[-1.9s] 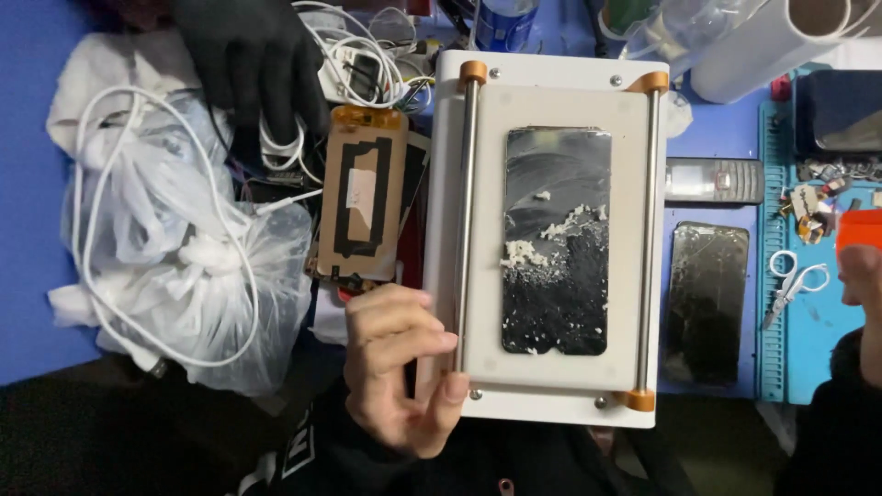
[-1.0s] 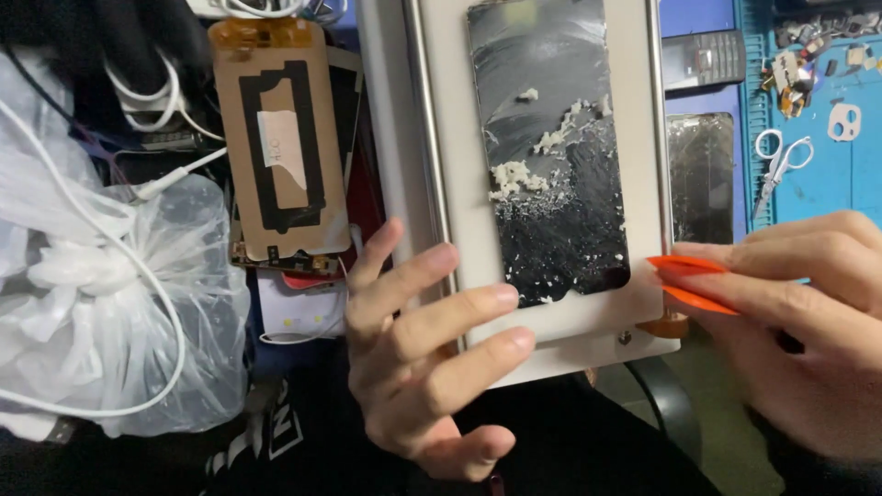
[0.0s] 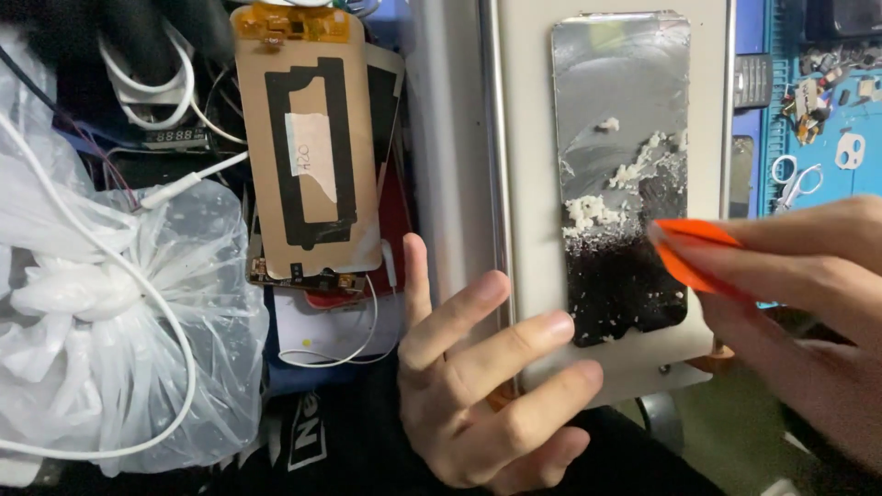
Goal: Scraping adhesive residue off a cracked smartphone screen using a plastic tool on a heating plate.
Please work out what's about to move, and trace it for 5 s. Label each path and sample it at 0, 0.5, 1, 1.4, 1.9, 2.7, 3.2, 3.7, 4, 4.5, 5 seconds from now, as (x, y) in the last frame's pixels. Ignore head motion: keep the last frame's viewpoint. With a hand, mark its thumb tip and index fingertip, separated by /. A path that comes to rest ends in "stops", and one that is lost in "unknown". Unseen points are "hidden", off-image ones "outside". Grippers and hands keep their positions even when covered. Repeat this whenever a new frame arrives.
orange plastic scraper: (693, 254) (695, 274) (691, 244) (673, 247) (709, 269) (670, 258) (690, 263) (667, 263) (673, 260) (697, 271) (656, 267)
left hand: (587, 439)/(581, 378) (600, 431)/(588, 415) (623, 486)/(611, 379) outside/(622, 389) (610, 426)/(611, 397) (604, 435)/(615, 421) (619, 459)/(611, 437) (616, 461)/(601, 425) (609, 457)/(597, 423) (616, 476)/(599, 426) (614, 465)/(599, 425)
right hand: (682, 295)/(670, 246) (678, 301)/(685, 248) (701, 284)/(727, 250) (701, 289)/(728, 251) (683, 290)/(697, 239) (672, 294)/(688, 246) (674, 295)/(691, 250) (657, 291)/(670, 247) (652, 287)/(671, 242) (687, 303)/(685, 252) (687, 299)/(663, 244)

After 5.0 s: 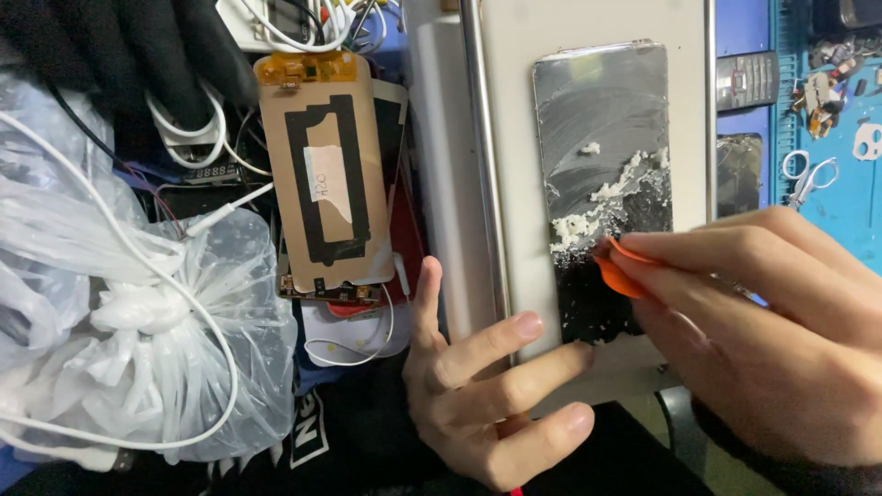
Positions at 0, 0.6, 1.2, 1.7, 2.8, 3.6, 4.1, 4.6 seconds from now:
orange plastic scraper: (626, 269) (643, 274) (645, 271) (648, 274) (623, 271) (565, 248) (613, 280) (608, 278)
left hand: (582, 442)/(569, 409) (581, 432)/(568, 405) (575, 421)/(567, 402) (567, 435)/(563, 399) (566, 453)/(558, 414) (556, 451)/(554, 409) (559, 451)/(556, 413) (563, 444)/(560, 414)
right hand: (655, 296)/(628, 248) (650, 288)/(622, 252) (664, 294)/(636, 253) (658, 290)/(628, 254) (642, 286)/(618, 253) (624, 285)/(600, 247) (624, 294)/(601, 261) (626, 293)/(599, 259)

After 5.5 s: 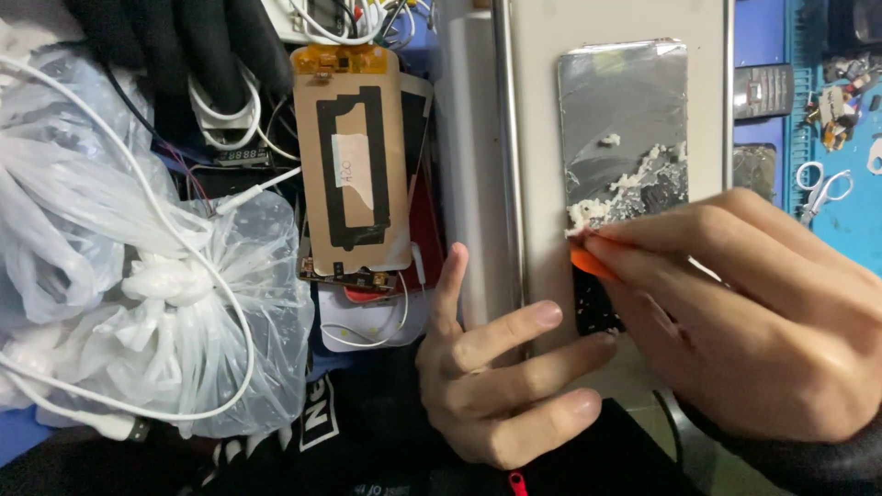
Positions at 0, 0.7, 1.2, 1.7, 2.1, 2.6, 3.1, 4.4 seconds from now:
orange plastic scraper: (593, 255) (595, 284) (591, 247) (571, 244) (570, 246) (582, 268) (600, 261) (569, 222)
left hand: (578, 426)/(577, 391) (587, 416)/(583, 397) (582, 412)/(572, 391) (576, 415)/(569, 393) (569, 413)/(565, 395) (571, 422)/(565, 396) (576, 427)/(572, 398) (567, 428)/(554, 394)
right hand: (632, 280)/(610, 249) (618, 290)/(599, 257) (616, 281)/(601, 246) (603, 283)/(587, 243) (601, 283)/(586, 248) (594, 285)/(579, 246) (614, 289)/(608, 253) (613, 263)/(597, 231)

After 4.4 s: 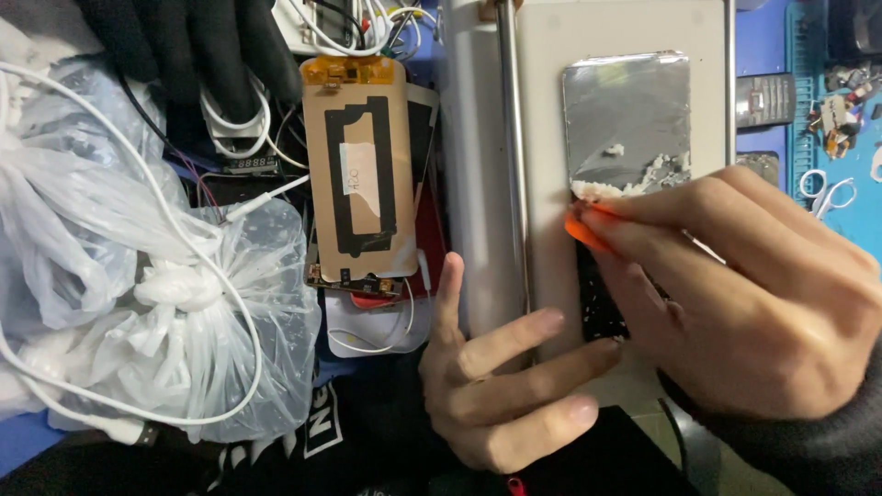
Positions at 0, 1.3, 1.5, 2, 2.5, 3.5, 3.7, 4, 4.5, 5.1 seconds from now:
orange plastic scraper: (588, 225) (625, 248) (607, 230) (640, 264) (622, 245) (616, 262) (608, 243) (608, 240) (729, 242) (666, 251)
left hand: (588, 429)/(575, 395) (593, 431)/(580, 398) (590, 432)/(582, 397) (590, 432)/(580, 393) (587, 436)/(577, 399) (581, 433)/(576, 400) (580, 438)/(573, 399) (583, 440)/(574, 397) stops
right hand: (632, 265)/(618, 233) (638, 267)/(631, 240) (637, 262)/(633, 237) (641, 271)/(633, 242) (643, 263)/(634, 242) (629, 259)/(615, 232) (623, 261)/(618, 235) (616, 255)/(610, 232) (708, 255)/(715, 225) (662, 271)/(655, 231)

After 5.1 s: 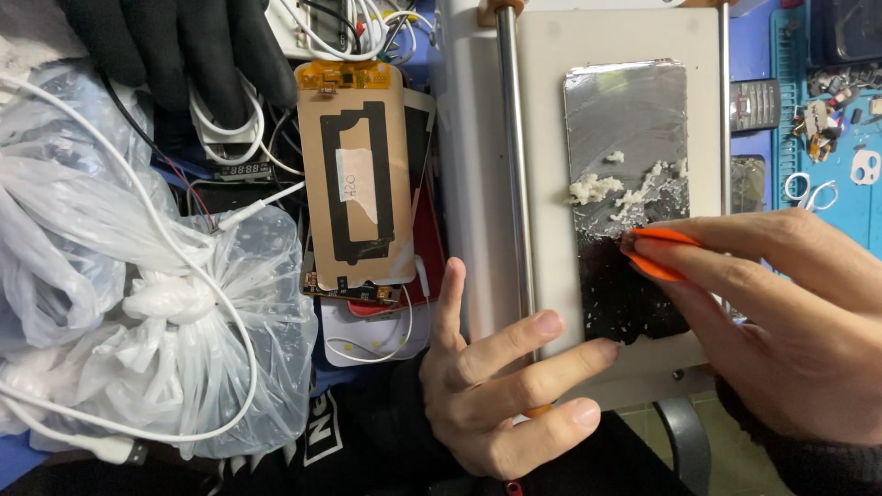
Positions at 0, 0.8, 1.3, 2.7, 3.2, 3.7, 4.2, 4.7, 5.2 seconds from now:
orange plastic scraper: (657, 252) (642, 254) (630, 244) (660, 257) (623, 229) (630, 232) (644, 241) (627, 214) (661, 232)
left hand: (580, 447)/(579, 395) (584, 441)/(577, 391) (583, 430)/(577, 396) (578, 423)/(571, 396) (583, 442)/(573, 402) (578, 439)/(572, 400) (602, 449)/(589, 411) stops
right hand: (654, 272)/(646, 232) (656, 273)/(639, 233) (652, 278)/(634, 239) (657, 263)/(633, 230) (655, 261)/(630, 228) (637, 252)/(615, 219) (654, 259)/(637, 225) (654, 247)/(642, 212) (663, 257)/(660, 224)

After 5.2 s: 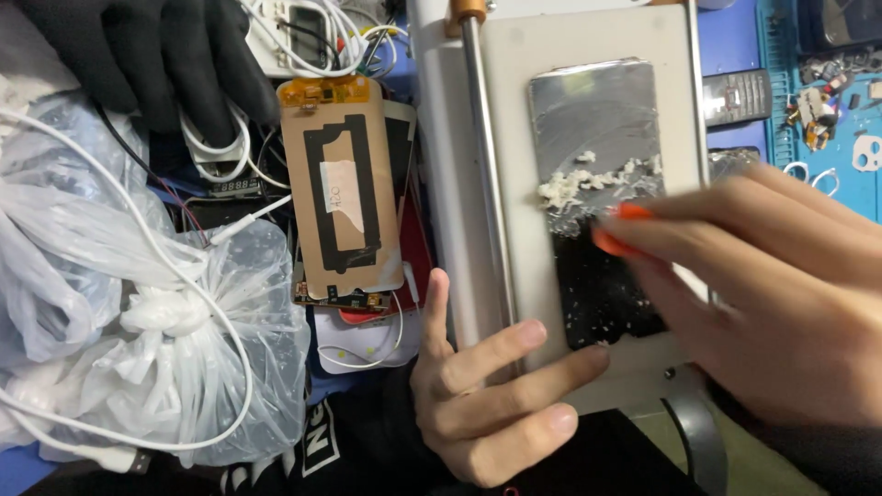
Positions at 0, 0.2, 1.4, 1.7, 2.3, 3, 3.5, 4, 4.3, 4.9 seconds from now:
orange plastic scraper: (619, 229) (618, 223) (588, 198) (664, 253) (628, 243) (595, 212) (627, 233) (623, 225) (622, 228) (648, 242)
left hand: (569, 446)/(554, 406) (565, 441)/(554, 401) (554, 439)/(542, 397) (532, 436)/(541, 398) (544, 441)/(545, 403) (550, 446)/(540, 404) (560, 444)/(542, 407) (557, 458)/(547, 405) (557, 438)/(545, 399) (562, 442)/(547, 407)
right hand: (624, 253)/(615, 221) (624, 251)/(610, 218) (631, 238)/(616, 210) (665, 267)/(658, 237) (624, 258)/(625, 234) (617, 245)/(611, 216) (618, 253)/(604, 222) (623, 241)/(611, 212) (622, 240)/(609, 209) (655, 259)/(643, 222)

